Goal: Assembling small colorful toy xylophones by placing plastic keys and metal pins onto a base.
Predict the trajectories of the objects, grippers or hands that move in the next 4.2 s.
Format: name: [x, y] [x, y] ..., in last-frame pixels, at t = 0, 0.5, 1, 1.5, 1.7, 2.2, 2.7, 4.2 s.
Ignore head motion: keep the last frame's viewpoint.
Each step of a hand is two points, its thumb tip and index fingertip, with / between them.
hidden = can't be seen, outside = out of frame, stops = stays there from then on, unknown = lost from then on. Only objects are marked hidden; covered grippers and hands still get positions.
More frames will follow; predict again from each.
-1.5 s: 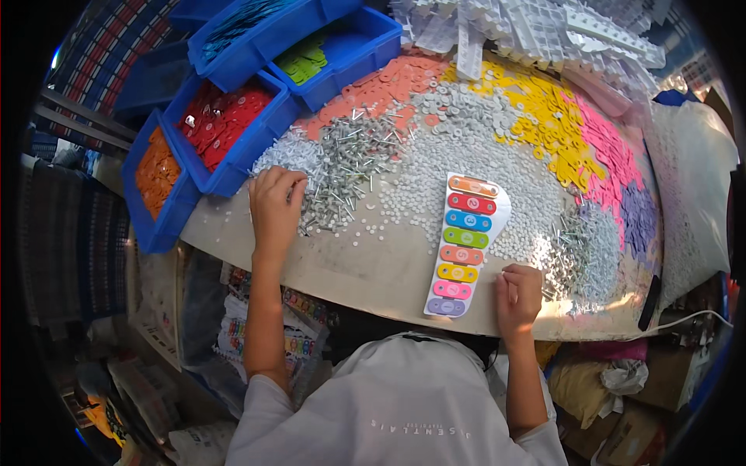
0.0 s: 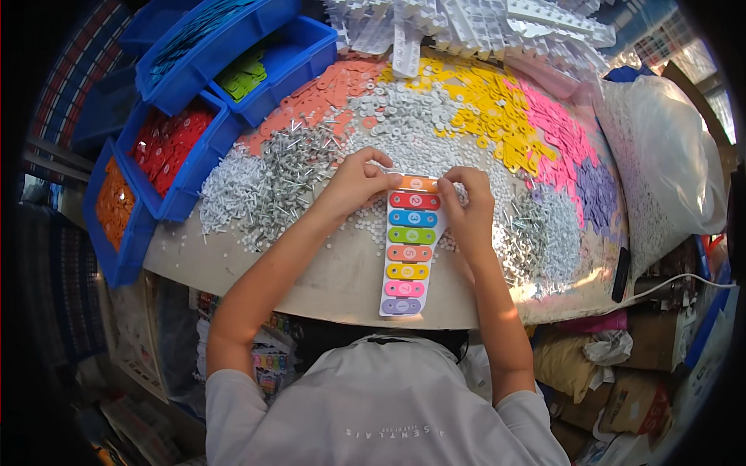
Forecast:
left hand: [399, 175]/[395, 175] [406, 178]/[391, 187] [404, 178]/[391, 183] [253, 175]/[249, 169] [255, 183]/[252, 176] [223, 173]/[228, 172] [343, 210]/[347, 211] [404, 192]/[387, 184]
right hand: [443, 182]/[450, 183] [432, 183]/[439, 195] [432, 185]/[443, 195] [588, 231]/[594, 220] [582, 240]/[585, 231] [583, 240]/[583, 241] [593, 233]/[590, 240] [586, 464]/[570, 456]

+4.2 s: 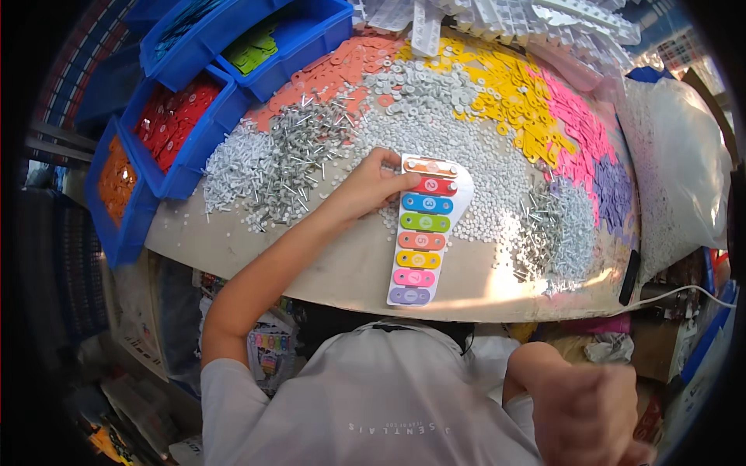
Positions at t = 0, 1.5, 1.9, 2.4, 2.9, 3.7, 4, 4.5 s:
left hand: [420, 175]/[402, 165] [425, 180]/[414, 175] [426, 179]/[414, 174] [281, 141]/[278, 136] [271, 150]/[269, 146] [379, 215]/[381, 208] [396, 208]/[400, 207] [408, 197]/[408, 198]
right hand: outside [448, 182]/[463, 184] [448, 183]/[469, 183] [595, 226]/[597, 219] [592, 252]/[594, 244] [602, 249]/[602, 257] [594, 239]/[588, 241] [481, 215]/[473, 211]

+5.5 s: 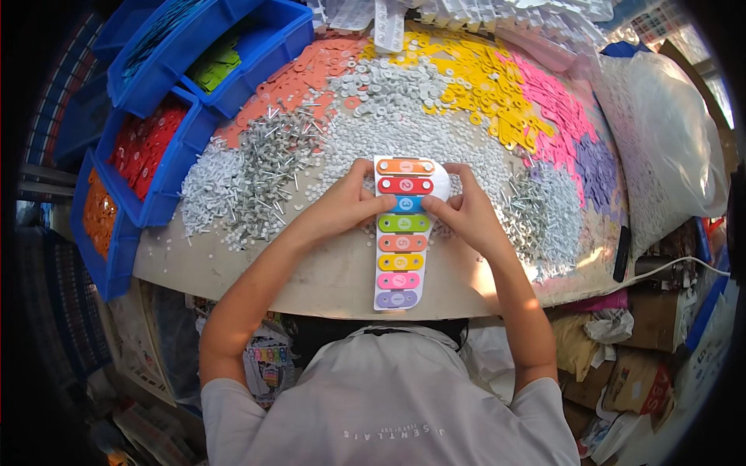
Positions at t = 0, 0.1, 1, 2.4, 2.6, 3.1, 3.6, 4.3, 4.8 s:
left hand: [392, 198]/[380, 177] [395, 201]/[382, 178] [250, 178]/[253, 169] [367, 238]/[369, 229] [376, 229]/[380, 223] [383, 221]/[383, 219] [386, 216]/[377, 200] [401, 220]/[392, 207] [339, 198]/[337, 186]
right hand: [425, 200]/[446, 173] [421, 201]/[439, 175] [586, 230]/[591, 216] [594, 243]/[598, 240] [571, 233]/[576, 224] [436, 209]/[448, 198] [419, 210]/[443, 199] [426, 217]/[427, 224] [511, 212]/[507, 210]

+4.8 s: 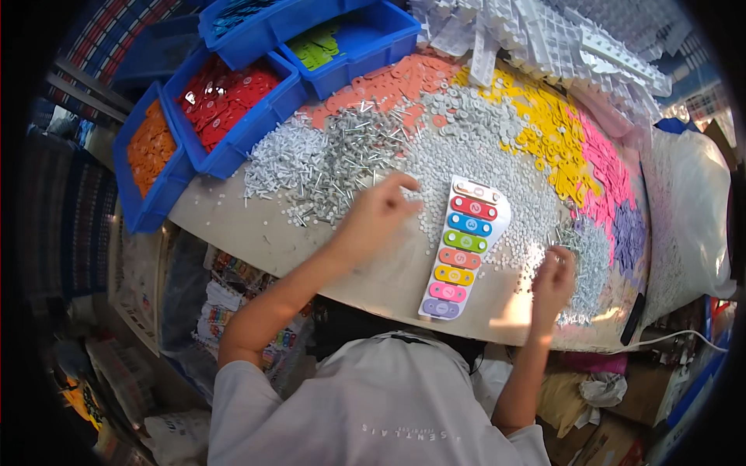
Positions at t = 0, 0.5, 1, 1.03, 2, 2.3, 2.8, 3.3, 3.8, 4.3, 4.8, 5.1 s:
small white pin: hidden hidden hidden hidden hidden hidden hidden hidden hidden [386, 233] [440, 270] hidden
left hand: [409, 203]/[409, 192] [317, 163]/[314, 160] [341, 188]/[338, 183] [350, 198]/[348, 193] [444, 252]/[440, 246] [453, 253]/[443, 229] [463, 258]/[462, 226] [341, 187]/[342, 184] [300, 173]/[299, 169] [371, 235]/[377, 224] [429, 274]/[431, 271] [435, 270]/[432, 245]
right hand: [551, 254]/[547, 252] [595, 305]/[602, 293] [603, 303]/[605, 302] [605, 302]/[606, 302] [475, 262]/[474, 263] [468, 259]/[473, 272] [469, 256]/[468, 273] [591, 286]/[592, 282] [597, 303]/[598, 300] [578, 292]/[582, 290] [469, 287]/[474, 281] [464, 285]/[472, 281]

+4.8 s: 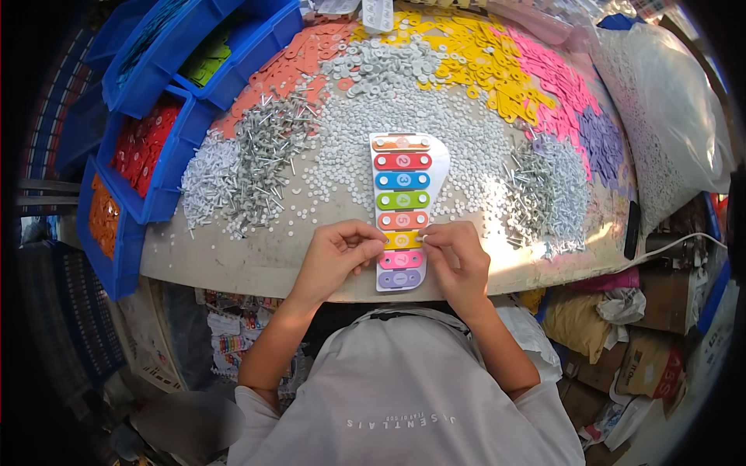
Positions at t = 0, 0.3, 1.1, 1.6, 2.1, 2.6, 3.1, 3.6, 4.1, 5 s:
small white pin: hidden hidden hidden hidden hidden hidden [220, 199] [333, 232] [384, 264] hidden
left hand: [380, 246]/[382, 242] [386, 240]/[378, 214] [399, 237]/[386, 206] [311, 213]/[310, 204] [224, 191]/[220, 187] [238, 179]/[231, 183] [231, 193]/[228, 198] [331, 235]/[331, 226] [380, 272]/[384, 259] [393, 263]/[380, 232]
right hand: [429, 247]/[431, 240] [423, 246]/[430, 240] [416, 237]/[419, 237] [548, 216]/[549, 209] [587, 226]/[590, 217] [586, 229]/[588, 227] [589, 228]/[595, 223] [581, 219]/[590, 214] [431, 243]/[464, 211] [414, 244]/[433, 243]

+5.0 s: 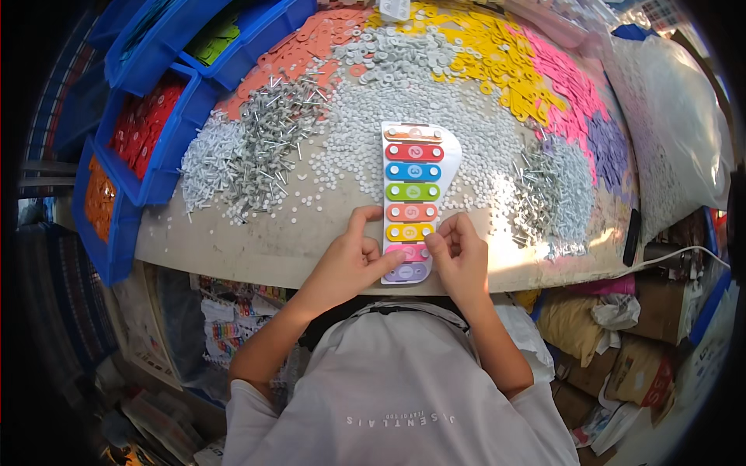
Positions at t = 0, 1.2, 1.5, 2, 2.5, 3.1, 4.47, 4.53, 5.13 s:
colorful toy xylophone with white base: [413, 200] [416, 200] [416, 200] [416, 200] [416, 200] [412, 202] [252, 277] [216, 296] [276, 328]
small white pin: hidden hidden hidden [580, 249] [487, 254] [420, 272] hidden hidden hidden
left hand: [399, 255]/[386, 223] [241, 148]/[239, 144] [229, 146]/[228, 143] [244, 181]/[243, 181] [377, 282]/[381, 273] [388, 279]/[387, 273] [336, 300]/[272, 261] [272, 298]/[235, 273] [259, 331]/[256, 319]
right hand: [420, 237]/[439, 237] [449, 239]/[445, 244] [540, 225]/[543, 227] [579, 250]/[581, 252] [489, 258]/[499, 258] [426, 282]/[426, 275] [351, 318]/[346, 312] [332, 328]/[317, 319] [365, 237]/[363, 231]

